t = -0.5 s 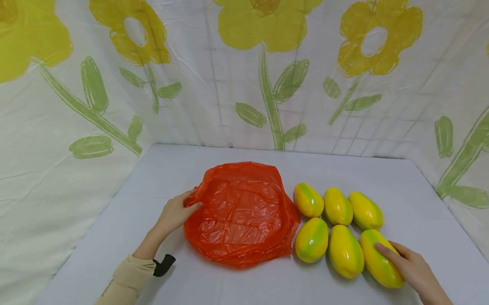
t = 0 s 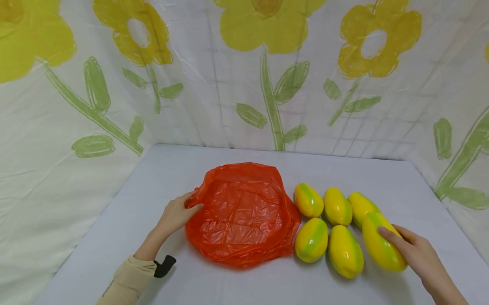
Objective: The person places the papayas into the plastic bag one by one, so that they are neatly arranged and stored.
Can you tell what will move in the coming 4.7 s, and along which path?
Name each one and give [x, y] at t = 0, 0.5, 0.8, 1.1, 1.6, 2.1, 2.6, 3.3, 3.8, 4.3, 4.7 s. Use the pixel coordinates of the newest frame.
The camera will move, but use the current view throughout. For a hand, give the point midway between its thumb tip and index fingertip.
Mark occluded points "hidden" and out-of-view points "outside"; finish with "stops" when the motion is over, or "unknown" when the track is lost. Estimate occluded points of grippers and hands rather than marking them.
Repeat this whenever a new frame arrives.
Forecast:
yellow papaya: hidden [361, 229] [349, 224] [332, 217] [306, 205] [280, 199] [254, 194] [229, 196] [222, 195] stops

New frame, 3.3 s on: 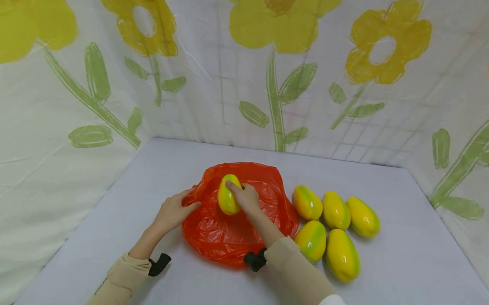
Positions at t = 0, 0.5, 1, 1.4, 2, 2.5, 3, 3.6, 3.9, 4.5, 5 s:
yellow papaya: [230, 195] [222, 193] stops
right hand: [228, 186] [221, 184] [223, 181] [220, 182] [222, 182] [232, 175] [231, 181] [254, 213] [269, 220] [312, 227] [341, 234]

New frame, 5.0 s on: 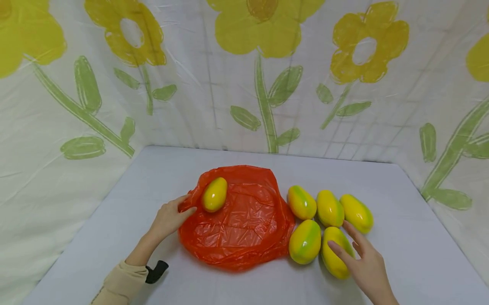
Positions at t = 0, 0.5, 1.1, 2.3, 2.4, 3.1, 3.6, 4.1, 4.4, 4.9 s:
yellow papaya: [337, 252] [337, 252] hidden [340, 243] [339, 241] [322, 229] [308, 220] [287, 211] [277, 207] [263, 201]

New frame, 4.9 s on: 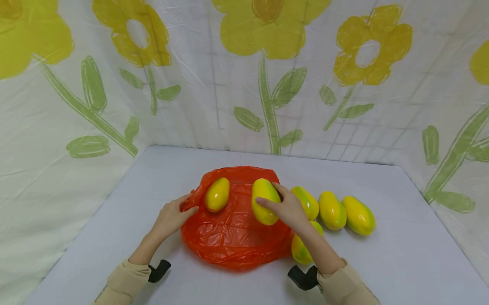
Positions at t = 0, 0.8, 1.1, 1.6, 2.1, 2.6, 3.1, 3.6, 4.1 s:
yellow papaya: [266, 202] [243, 190] [241, 189] [242, 190] [241, 194] stops
right hand: [262, 190] [242, 180] [239, 179] [239, 182] [237, 185] [237, 185] [240, 184] [239, 182] [237, 191]

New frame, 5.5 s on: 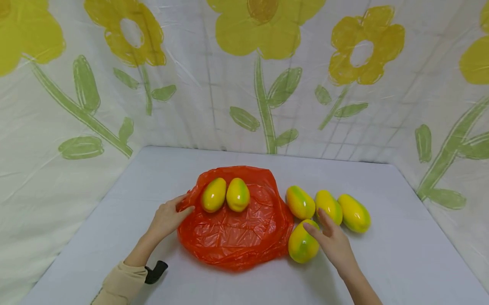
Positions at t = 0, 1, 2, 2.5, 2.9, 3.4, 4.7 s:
yellow papaya: [304, 241] [305, 242] [310, 240] [305, 227] [296, 219] [284, 211] [261, 196]
right hand: [309, 215] [305, 229] [307, 229] [302, 217] [293, 209] [279, 202] [257, 188]

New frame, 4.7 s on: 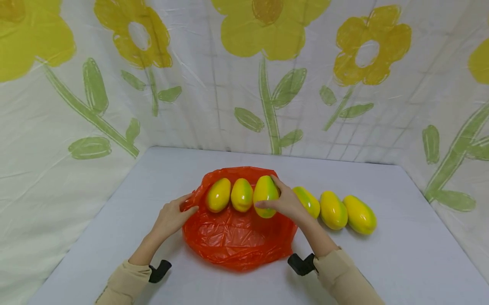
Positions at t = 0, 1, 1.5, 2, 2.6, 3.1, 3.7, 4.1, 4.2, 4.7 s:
right hand: [261, 188] [265, 188] [262, 189] [262, 189] [263, 186] [269, 186] [292, 189] [314, 188] [319, 188] [356, 184]

